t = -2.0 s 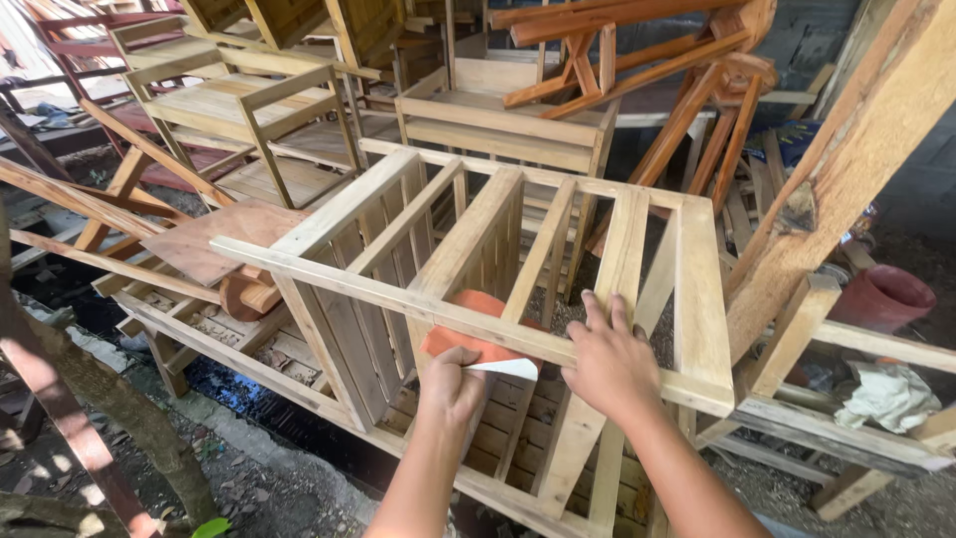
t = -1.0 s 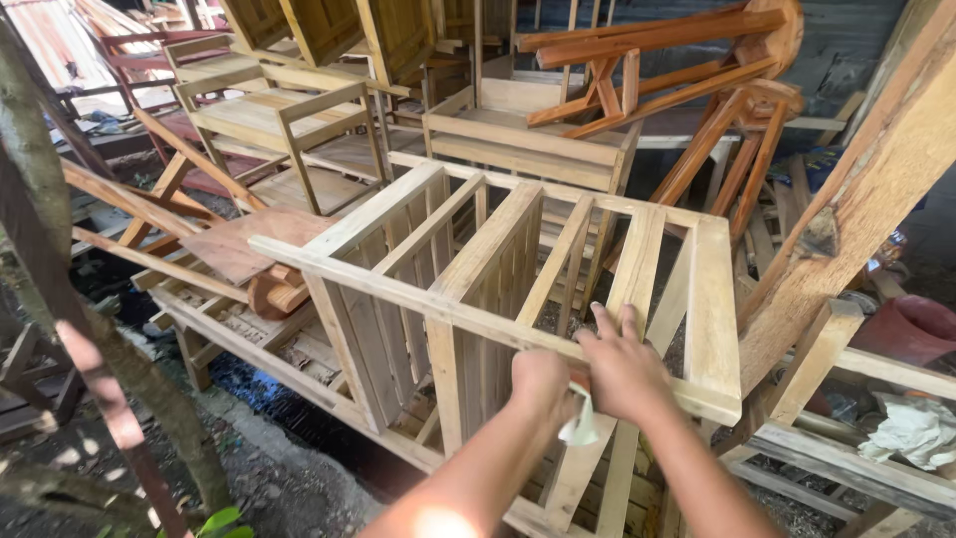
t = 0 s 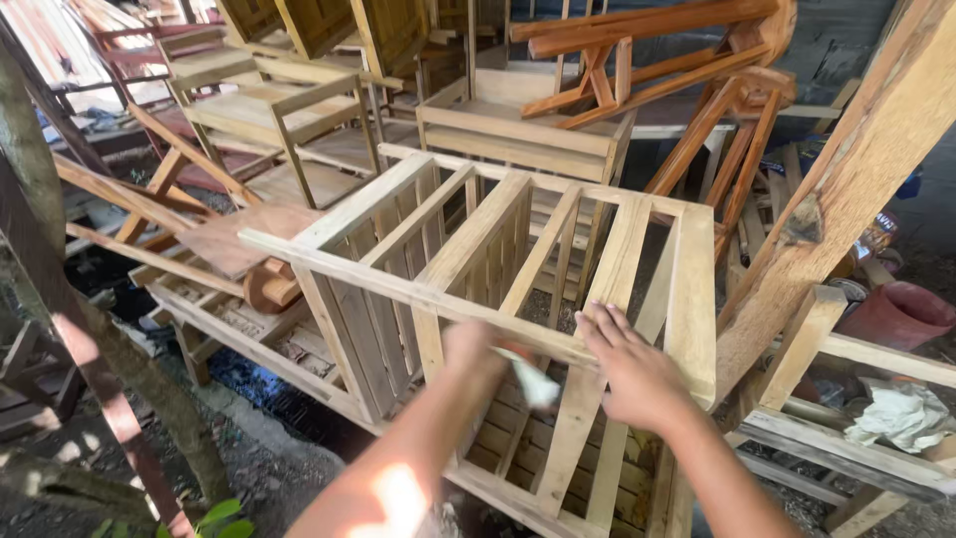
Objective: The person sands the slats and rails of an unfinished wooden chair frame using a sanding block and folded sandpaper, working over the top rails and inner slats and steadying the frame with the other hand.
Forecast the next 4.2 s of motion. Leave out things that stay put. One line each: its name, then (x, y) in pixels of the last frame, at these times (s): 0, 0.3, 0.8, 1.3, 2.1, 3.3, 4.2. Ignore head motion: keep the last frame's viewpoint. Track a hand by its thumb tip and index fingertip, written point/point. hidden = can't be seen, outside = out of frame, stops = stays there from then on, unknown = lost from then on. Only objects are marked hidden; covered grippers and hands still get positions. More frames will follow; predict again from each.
folded orange sandpaper with white backing: (523, 371) (570, 394) (532, 365) (468, 366) (499, 284) (492, 294) (529, 349)
left hand: (489, 319)/(501, 313) (512, 327)/(527, 313) (521, 356)/(522, 331) (435, 360)/(429, 336) (518, 335)/(536, 333) (538, 353)/(534, 356) (552, 362)/(573, 336)
right hand: (628, 383)/(581, 312) (628, 386)/(582, 314) (617, 394)/(579, 315) (620, 387)/(575, 314) (580, 392)/(598, 313) stops

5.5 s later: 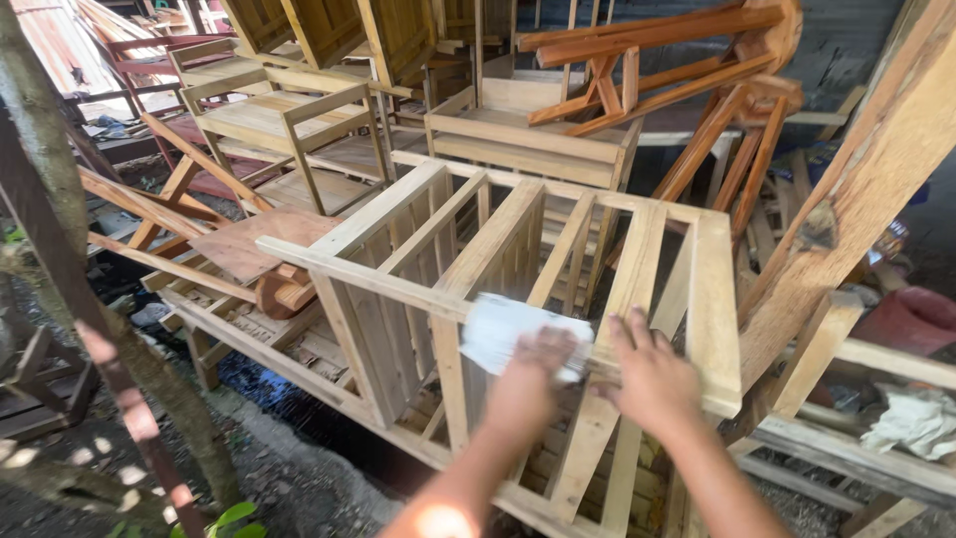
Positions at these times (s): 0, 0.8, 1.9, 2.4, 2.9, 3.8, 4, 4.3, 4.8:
folded orange sandpaper with white backing: (523, 336) (553, 346) (433, 319) (289, 292) (477, 322) (393, 302) (475, 334) (381, 292) (621, 382)
left hand: (538, 374)/(561, 331) (608, 376)/(618, 334) (475, 332)/(482, 292) (346, 274)/(349, 253) (505, 351)/(532, 320) (441, 319)/(446, 301) (499, 352)/(511, 322) (420, 305)/(428, 286) (670, 417)/(686, 399)
right hand: (590, 393)/(615, 315) (631, 381)/(617, 309) (633, 405)/(679, 318) (633, 402)/(682, 321) (637, 404)/(682, 332) (703, 412)/(735, 363) (694, 411)/(725, 358) (710, 414)/(743, 370) (722, 403)/(748, 366)

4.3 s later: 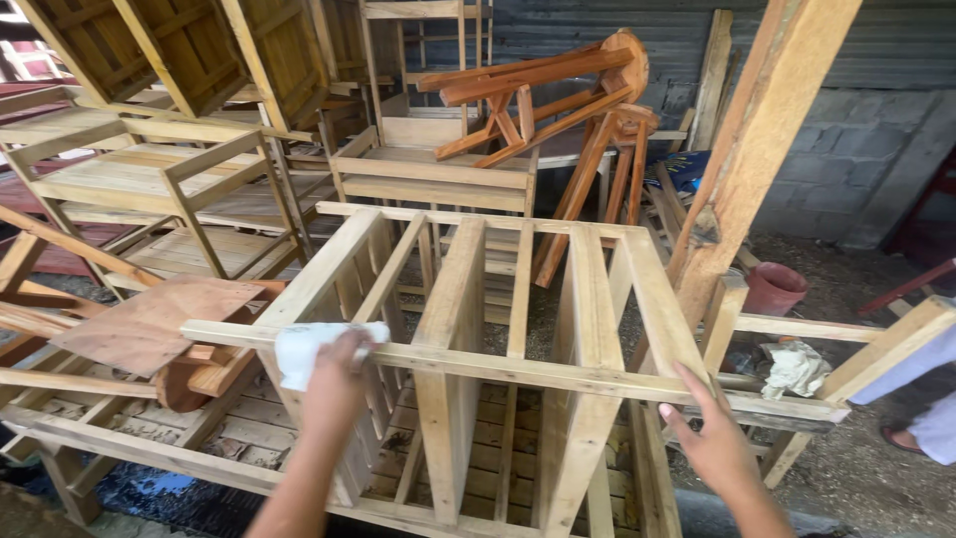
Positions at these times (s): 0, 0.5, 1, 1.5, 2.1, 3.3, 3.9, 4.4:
folded orange sandpaper with white backing: (329, 353) (587, 392) (485, 385) (413, 375) (468, 377) (688, 375) (654, 381) (644, 391)
left hand: (375, 358)/(379, 336) (634, 415)/(645, 395) (526, 408)/(541, 382) (438, 392)/(454, 362) (518, 389)/(520, 383) (688, 329)/(689, 330) (531, 335)/(508, 323) (504, 344)/(504, 320)
right hand: (664, 403)/(680, 359) (670, 391)/(682, 355) (668, 391)/(679, 358) (665, 395)/(673, 361) (668, 401)/(670, 362) (692, 384)/(680, 363) (637, 417)/(623, 360) (631, 423)/(605, 367)

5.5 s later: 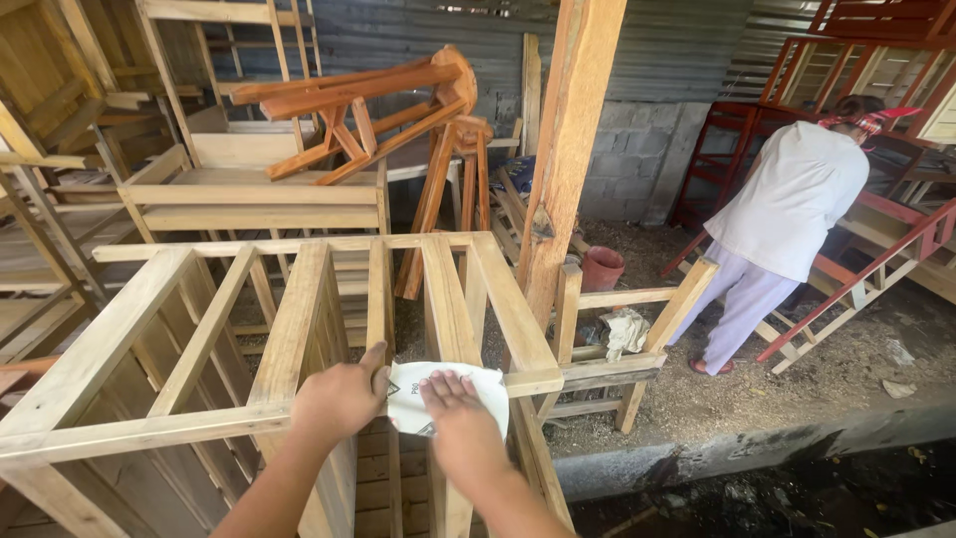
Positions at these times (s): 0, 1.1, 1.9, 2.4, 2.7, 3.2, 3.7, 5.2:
folded orange sandpaper with white backing: (445, 399) (523, 373) (519, 376) (501, 378) (515, 374) (472, 371) (576, 362) (506, 377)
left hand: (386, 368)/(382, 339) (381, 378)/(386, 345) (382, 373)/(387, 339) (346, 382)/(347, 364) (258, 377)/(246, 352) (277, 374)/(277, 374) (284, 378)/(280, 382) (283, 379)/(276, 389)
right hand: (473, 417)/(450, 383) (515, 398)/(496, 371) (516, 386)/(497, 362) (501, 401)/(471, 367) (514, 407)/(482, 362) (472, 401)/(446, 364) (569, 394)/(549, 347) (516, 402)/(494, 362)

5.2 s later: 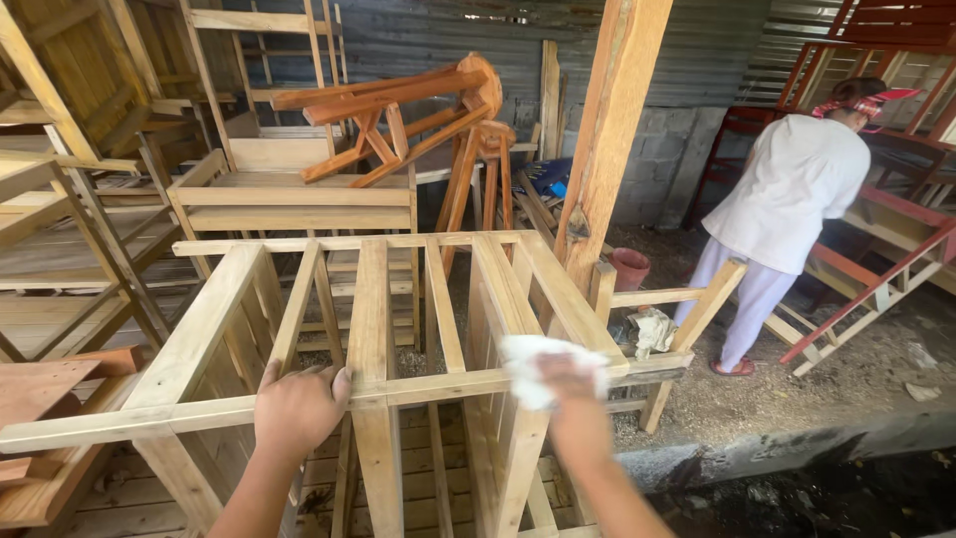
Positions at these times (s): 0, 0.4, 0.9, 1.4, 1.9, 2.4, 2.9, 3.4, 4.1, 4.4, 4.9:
folded orange sandpaper with white backing: (551, 371) (462, 385) (655, 356) (541, 413) (392, 392) (531, 384) (528, 385) (453, 394) (442, 392) (335, 369) (514, 377)
left hand: (345, 369)/(334, 380) (345, 369)/(332, 388) (340, 370)/(332, 369) (535, 432)/(540, 422) (388, 428)/(446, 402) (522, 408)/(567, 381) (527, 413)/(562, 382) (443, 429)/(494, 400) (461, 424)/(505, 402) (382, 389)/(380, 351) (520, 420)/(560, 389)
right hand: (561, 394)/(540, 356) (463, 421)/(449, 369) (649, 376)/(646, 379) (554, 403)/(540, 405) (602, 341)/(591, 344) (585, 354)/(575, 342) stops

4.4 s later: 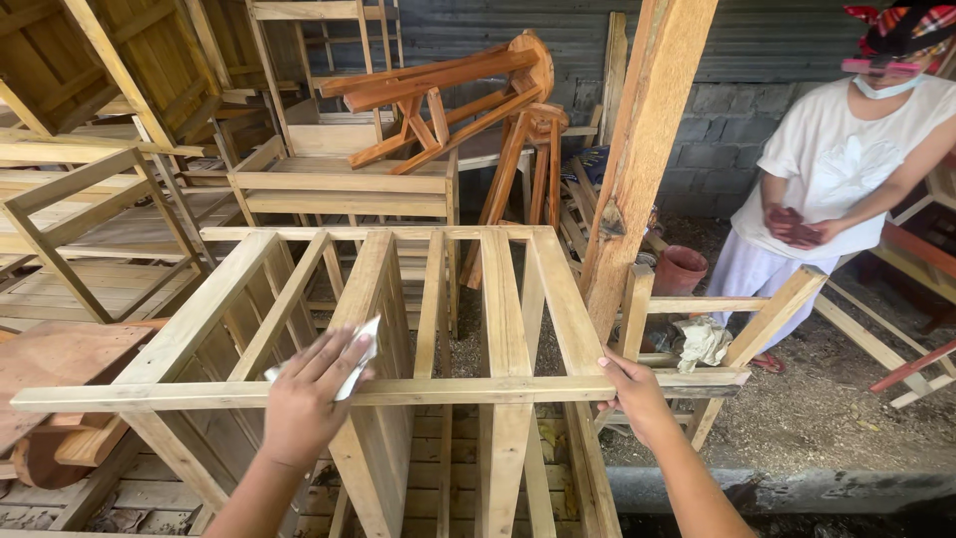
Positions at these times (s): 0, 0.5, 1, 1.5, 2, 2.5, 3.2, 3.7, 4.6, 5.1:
folded orange sandpaper with white backing: (332, 359) (518, 382) (484, 378) (241, 377) (349, 392) (314, 403) (293, 414) (319, 421) (341, 409) (248, 407)
left hand: (378, 382)/(377, 344) (522, 427)/(566, 400) (491, 432)/(526, 404) (289, 407)/(293, 371) (392, 405)/(387, 362) (358, 385)/(288, 366) (309, 394)/(274, 401) (332, 383)/(294, 380) (349, 390)/(318, 383) (245, 407)/(198, 402)
right hand: (603, 362)/(596, 348) (601, 363)/(594, 348) (600, 355)/(591, 344) (657, 369)/(660, 354) (492, 380)/(484, 362) (409, 384)/(411, 368) (387, 379)/(395, 379) (378, 376)/(387, 378) (375, 373)/(382, 374) (358, 390)/(339, 356)

